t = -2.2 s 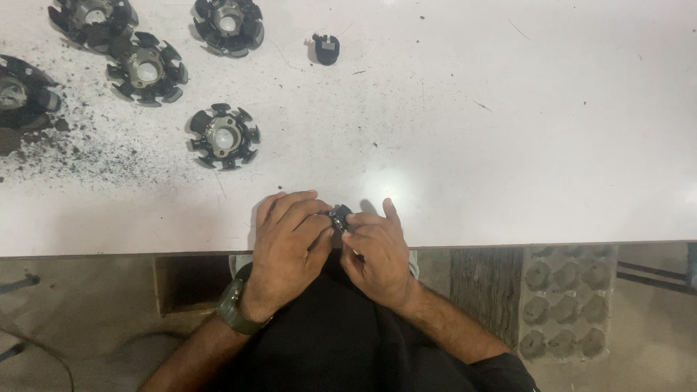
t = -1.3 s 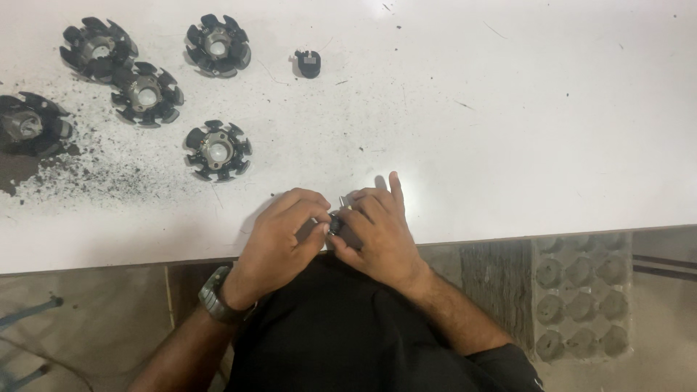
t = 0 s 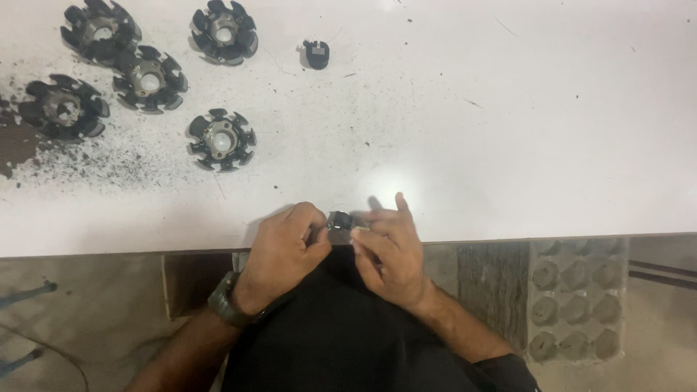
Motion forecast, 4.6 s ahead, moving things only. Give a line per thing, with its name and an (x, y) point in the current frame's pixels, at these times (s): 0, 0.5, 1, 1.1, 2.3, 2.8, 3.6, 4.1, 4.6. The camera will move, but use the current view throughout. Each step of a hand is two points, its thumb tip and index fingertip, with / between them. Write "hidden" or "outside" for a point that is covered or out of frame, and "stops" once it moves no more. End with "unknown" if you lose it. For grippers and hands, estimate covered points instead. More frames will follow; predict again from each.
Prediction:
small black plastic bobbin: (340, 221) (345, 223) (487, 100) stops
small black plastic bobbin: (317, 53) (317, 53) (317, 53) (328, 52) (335, 218) stops
small blade tool with pale handle: (360, 230) (352, 240) (427, 193) (411, 195) (361, 204) (356, 246) (351, 247) hidden hidden
left hand: (326, 231)/(319, 227) (330, 233)/(325, 226) (341, 77)/(293, 50) (343, 68)/(312, 42) (321, 242)/(312, 236) (327, 235)/(324, 227) (326, 227)/(322, 225) (323, 232)/(324, 226) (324, 233)/(324, 227)
right hand: (350, 243)/(353, 231) (349, 244)/(350, 237) (423, 194)/(428, 185) (412, 199)/(411, 192) (346, 234)/(353, 213) (350, 244)/(352, 234) (343, 243)/(345, 235) (342, 243)/(342, 245) (342, 237)/(339, 239)

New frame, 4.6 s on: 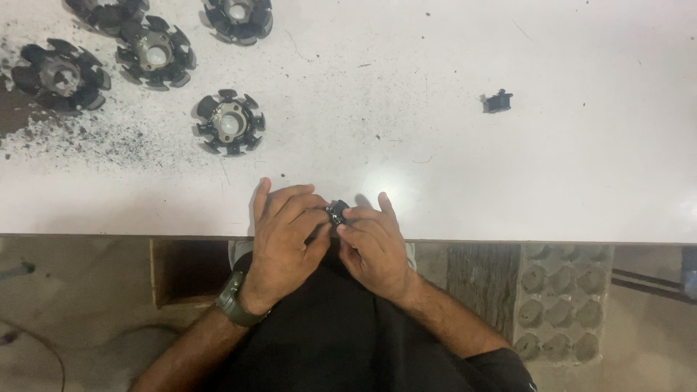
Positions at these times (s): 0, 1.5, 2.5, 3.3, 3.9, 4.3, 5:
small black plastic bobbin: (338, 211) (346, 218) (348, 212) (412, 109) outside hidden hidden
small blade tool with pale handle: hidden (358, 198) (358, 239) hidden hidden hidden (419, 180)
right hand: (344, 231)/(343, 233) (341, 232)/(349, 210) (352, 236)/(355, 230) (400, 152)/(398, 133) (664, 80)/(669, 74) (317, 200)/(313, 192) (420, 185)/(409, 171)

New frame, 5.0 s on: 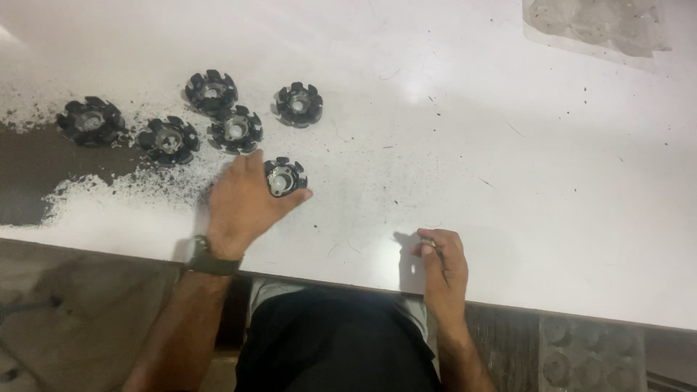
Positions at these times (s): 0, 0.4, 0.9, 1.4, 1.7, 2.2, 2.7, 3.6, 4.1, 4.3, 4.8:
small blade tool with pale handle: (427, 243) (406, 262) (380, 269) (374, 276) (373, 274) (371, 274) (378, 269) (369, 274) (365, 275) (369, 270) (464, 239)
round black stator core: (283, 177) (346, 259) (351, 259) (351, 259) (352, 258) (349, 259) (351, 261) (354, 265) (354, 265) (360, 265) (452, 238)
round black stator core: (297, 105) (297, 105) (297, 105) (297, 105) (297, 105) (297, 105) (297, 105) (297, 105) (297, 105) (297, 105) (319, 150)
left hand: (302, 198)/(257, 156) (326, 280)/(362, 220) (354, 267)/(352, 248) (350, 266)/(351, 256) (356, 262)/(352, 256) (351, 263)/(349, 257) (347, 259)/(344, 238) (343, 258)/(342, 250) (339, 265)/(337, 256) (348, 263)/(343, 253) (316, 181)/(325, 129)
right hand: (428, 248)/(419, 235) (402, 266)/(404, 259) (377, 275)/(385, 265) (369, 274)/(373, 266) (369, 273)/(374, 266) (366, 273)/(368, 265) (373, 268)/(379, 262) (361, 273)/(368, 267) (359, 274)/(364, 269) (368, 274)/(371, 267) (458, 239)/(468, 234)

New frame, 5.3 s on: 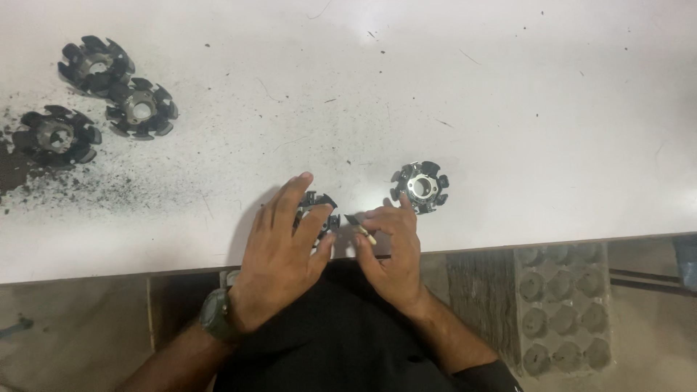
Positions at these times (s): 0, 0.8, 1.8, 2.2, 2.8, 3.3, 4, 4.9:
small blade tool with pale handle: (362, 230) (340, 226) (342, 221) (341, 221) (339, 229) stops
left hand: (329, 235)/(322, 205) (319, 217)/(314, 212) (310, 213)/(305, 195) (304, 210)/(304, 200) (303, 213)/(303, 202) (300, 216)/(298, 209) (301, 215)/(299, 206) (313, 239)/(313, 223)
right hand: (361, 236)/(367, 224) (335, 224)/(336, 212) (335, 217)/(338, 208) (331, 219)/(335, 209) (331, 229)/(334, 220) (326, 230)/(327, 218) (326, 229)/(326, 219) (331, 228)/(333, 217)

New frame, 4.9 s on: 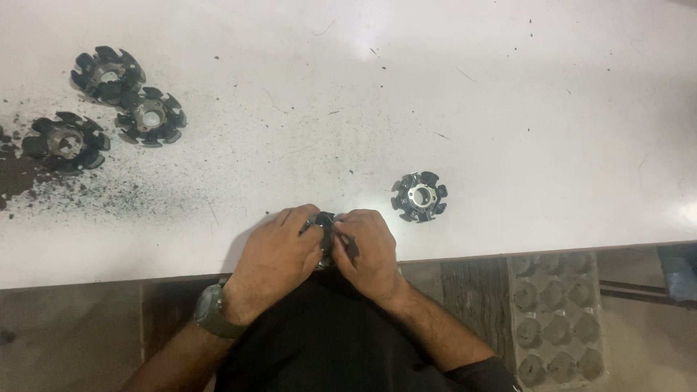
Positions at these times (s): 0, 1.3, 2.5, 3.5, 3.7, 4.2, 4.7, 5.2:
small blade tool with pale handle: (342, 237) hidden (533, 211) (428, 207) (392, 226) (350, 242) (352, 241) (348, 254)
round black stator core: (323, 237) (321, 236) (503, 171) (521, 160) stops
round black stator core: (150, 117) (150, 117) (150, 117) (316, 232) (317, 239) stops
left hand: (318, 246)/(318, 231) (306, 239)/(307, 231) (496, 208)/(510, 149) (321, 260)/(325, 193) (331, 275)/(337, 217) (319, 236)/(312, 224) (320, 241)/(317, 226) (320, 242)/(319, 232)
right hand: (335, 236)/(338, 225) (328, 248)/(327, 236) (535, 217)/(549, 215) (431, 214)/(438, 202) (394, 234)/(400, 220) (345, 243)/(350, 230) (343, 242)/(349, 227) (338, 249)/(342, 241)

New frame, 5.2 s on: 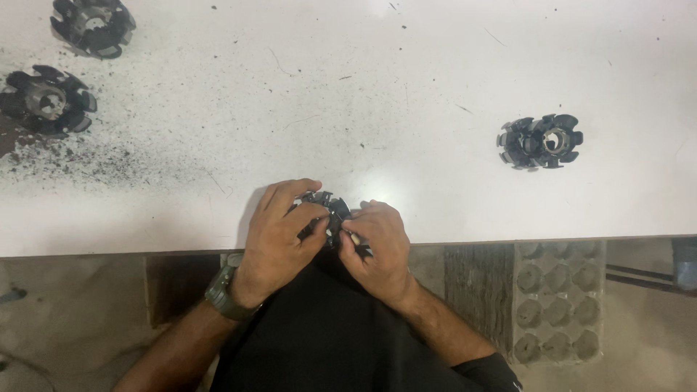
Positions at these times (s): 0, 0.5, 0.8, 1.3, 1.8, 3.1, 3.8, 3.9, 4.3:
small blade tool with pale handle: (354, 237) (353, 236) (358, 236) (348, 235) (360, 226) (347, 242) (438, 170) (453, 164) (462, 171)
round black stator core: (325, 220) (326, 219) (327, 218) (327, 218) (324, 221) (328, 227) (416, 170) (435, 162) (452, 162)
round black stator core: (93, 23) (93, 23) (93, 23) (93, 23) (93, 23) (93, 23) (92, 17) (95, 15) (271, 139)
left hand: (324, 222)/(323, 211) (330, 225)/(329, 216) (327, 219)/(322, 216) (327, 219)/(323, 213) (315, 208)/(315, 197) (313, 227)/(315, 214) (146, 44)/outside (144, 49)/outside (286, 170)/(267, 99)
right hand: (343, 231)/(348, 223) (344, 230)/(346, 220) (347, 232)/(354, 220) (343, 228)/(343, 223) (350, 221)/(355, 212) (336, 238)/(341, 230) (431, 171)/(439, 164) (448, 163)/(457, 155) (459, 174)/(469, 167)

